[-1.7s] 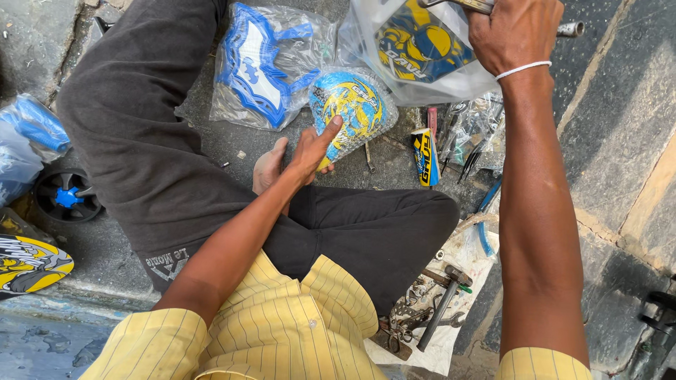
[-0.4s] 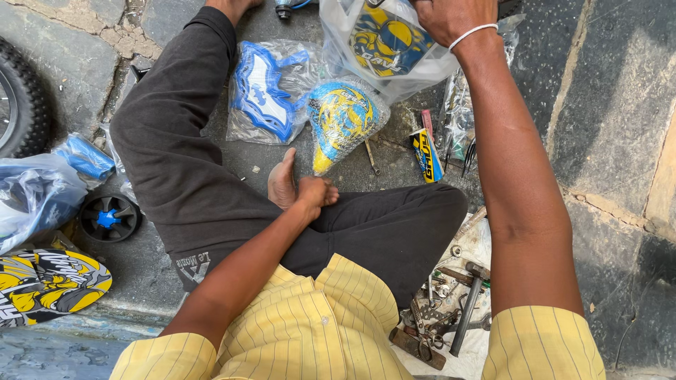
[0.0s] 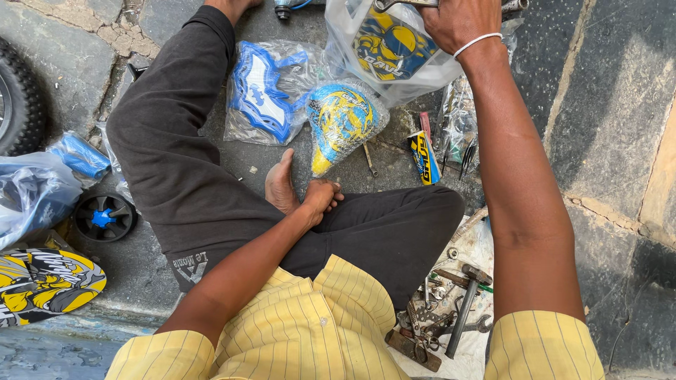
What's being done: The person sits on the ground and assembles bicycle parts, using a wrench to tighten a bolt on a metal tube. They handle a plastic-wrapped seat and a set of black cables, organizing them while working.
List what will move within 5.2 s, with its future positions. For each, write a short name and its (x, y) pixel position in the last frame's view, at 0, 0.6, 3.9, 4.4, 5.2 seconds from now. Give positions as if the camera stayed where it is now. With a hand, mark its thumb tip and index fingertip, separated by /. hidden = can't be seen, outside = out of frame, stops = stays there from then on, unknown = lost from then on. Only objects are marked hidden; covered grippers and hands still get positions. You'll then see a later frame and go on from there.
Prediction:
plastic-wrapped bicycle seat with post and backrest: hidden (362, 91) (365, 86) (397, 84) (473, 80)
left hand: (337, 185)/(340, 189) (303, 163)/(319, 176) (329, 165)/(332, 163) (328, 165)/(332, 165) (230, 158)/(250, 125)

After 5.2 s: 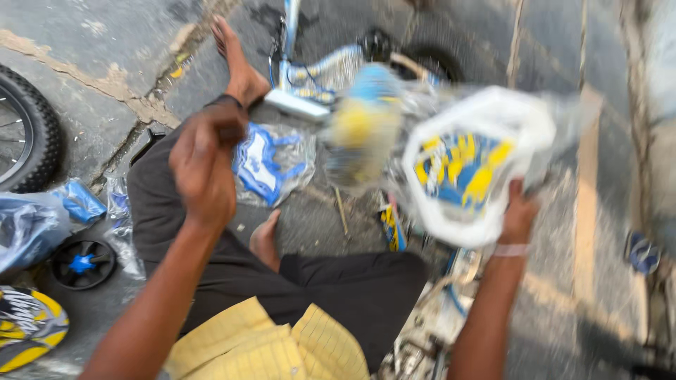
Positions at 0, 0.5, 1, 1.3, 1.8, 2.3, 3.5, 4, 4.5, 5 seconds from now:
plastic-wrapped bicycle seat with post and backrest: (412, 148) (382, 177) (347, 188) (322, 197) (320, 193) (323, 193) (319, 193) (314, 207) (329, 187) (321, 192)
large offset ring wrench: hidden hidden (449, 214) (437, 182) (411, 165) (407, 154) (380, 139) (360, 134) (392, 172) (386, 156)
left hand: (243, 155)/(259, 139) (402, 143)/(400, 108) (387, 147)/(358, 151) (373, 166)/(351, 162) (363, 167)/(342, 162) (362, 160)/(340, 156) (355, 160)/(336, 161) (349, 162)/(339, 160) (357, 155)/(341, 156) (353, 156)/(340, 157)
right hand: (498, 170)/(484, 168) (368, 229)/(352, 233) (437, 214)/(441, 212) (401, 191)/(399, 186) (373, 173)/(391, 168) (377, 173)/(400, 168) (368, 158)/(387, 151) (368, 160)/(383, 149) (375, 176)/(392, 168) (380, 167)/(395, 158)

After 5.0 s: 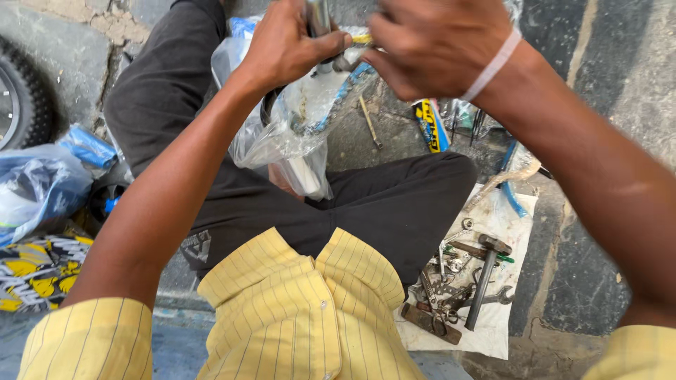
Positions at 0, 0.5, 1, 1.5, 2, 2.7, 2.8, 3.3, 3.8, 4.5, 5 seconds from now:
plastic-wrapped bicycle seat with post and backrest: (306, 106) (303, 103) (306, 103) (299, 89) (305, 92) (314, 93) (313, 93) (317, 77) (310, 74) (313, 90) (311, 85)
large offset ring wrench: (386, 37) (352, 30) (345, 33) (421, 6) (386, 69) (372, 15) (384, 6) (433, 18) (396, 66) outside (396, 0)
left hand: (343, 42)/(327, 46) (345, 44)/(331, 49) (335, 27)/(315, 46) (313, 0)/(302, 56) (298, 64)/(295, 33) (302, 74)/(313, 37) (298, 77)/(314, 37) (296, 76)/(313, 26) (296, 76)/(307, 30) (298, 86)/(308, 37) (296, 86)/(313, 35)
right hand: (378, 58)/(401, 36) (372, 33)/(374, 10) outside (376, 51)/(407, 5) (371, 78)/(396, 73) (347, 22)/outside (359, 30)/outside (389, 51)/(424, 17) (372, 76)/(397, 67) (347, 39)/(389, 1) (358, 34)/outside

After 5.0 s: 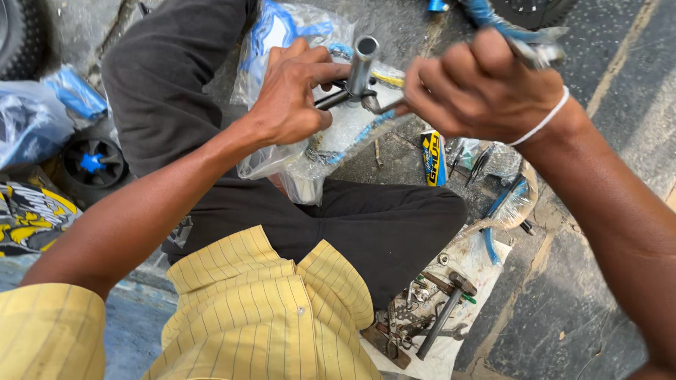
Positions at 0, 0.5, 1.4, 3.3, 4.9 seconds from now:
plastic-wrapped bicycle seat with post and backrest: (338, 125) (337, 106) (330, 144) outside hidden
large offset ring wrench: (454, 82) (453, 105) (463, 139) (415, 167) (377, 160)
black U-shaped metal bicycle rack: (473, 158) (473, 158) (473, 158) (473, 158) (508, 115)
long clear plastic bag: (481, 153) (481, 153) (481, 153) (481, 153) (517, 108)
left hand: (322, 121)/(352, 76) (314, 118)/(347, 72) (320, 118)/(347, 78) outside unknown
right hand: (407, 100)/(445, 70) (413, 120)/(448, 105) (410, 142)/(451, 141) (422, 171)/(410, 183) (496, 161)/(499, 177)

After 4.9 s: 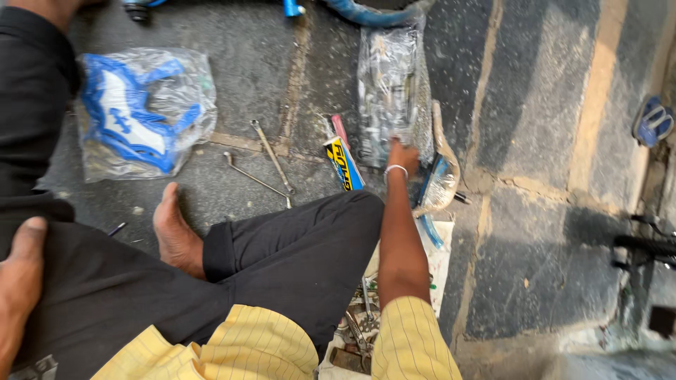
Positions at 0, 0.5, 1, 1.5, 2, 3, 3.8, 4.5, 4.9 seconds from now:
large offset ring wrench: (258, 179) (258, 179) (258, 179) (258, 179) (258, 179) (295, 143) (358, 248) hidden hidden
black U-shaped metal bicycle rack: (391, 90) (412, 217) (242, 295) (46, 291) hidden (6, 235) (27, 291) (46, 271) (62, 251)
long clear plastic bag: (393, 82) (361, 177) hidden hidden hidden hidden hidden hidden hidden
right hand: (395, 138)/(403, 151) (438, 219)/(442, 215) (383, 200)/(389, 198) (298, 169)/(301, 175) (265, 223)/(252, 239) (305, 172)/(293, 182) (274, 273)/(273, 254) (298, 272)/(295, 248) (294, 253)/(295, 240)

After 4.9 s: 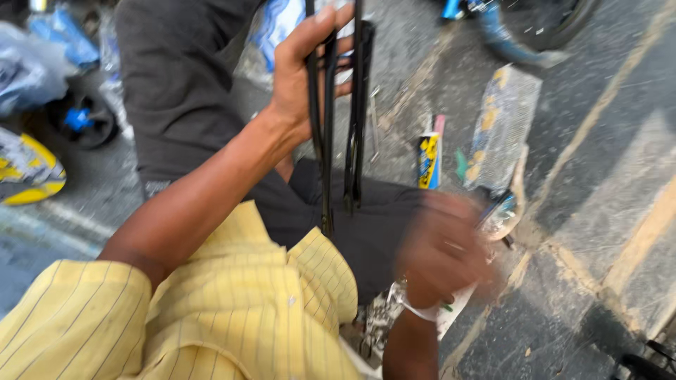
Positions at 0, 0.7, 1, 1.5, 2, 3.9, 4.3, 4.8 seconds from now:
large offset ring wrench: hidden (368, 137) (440, 120) (402, 103) (400, 137) hidden (582, 76) (457, 71)
black U-shaped metal bicycle rack: (338, 95) (345, 88) (346, 81) (349, 95) (348, 69) (369, 102) (394, 83) (395, 99)
left hand: (323, 20)/(361, 8) outside/(368, 1) outside (396, 20)/(306, 12) outside outside/(365, 15) outside/(385, 8) outside
right hand: (468, 186)/(459, 183) (388, 144)/(368, 141) (436, 149)/(429, 146) (381, 135)/(365, 146) (405, 127)/(388, 134) (530, 100)/(513, 122) (583, 94)/(571, 94) (484, 96)/(471, 83)

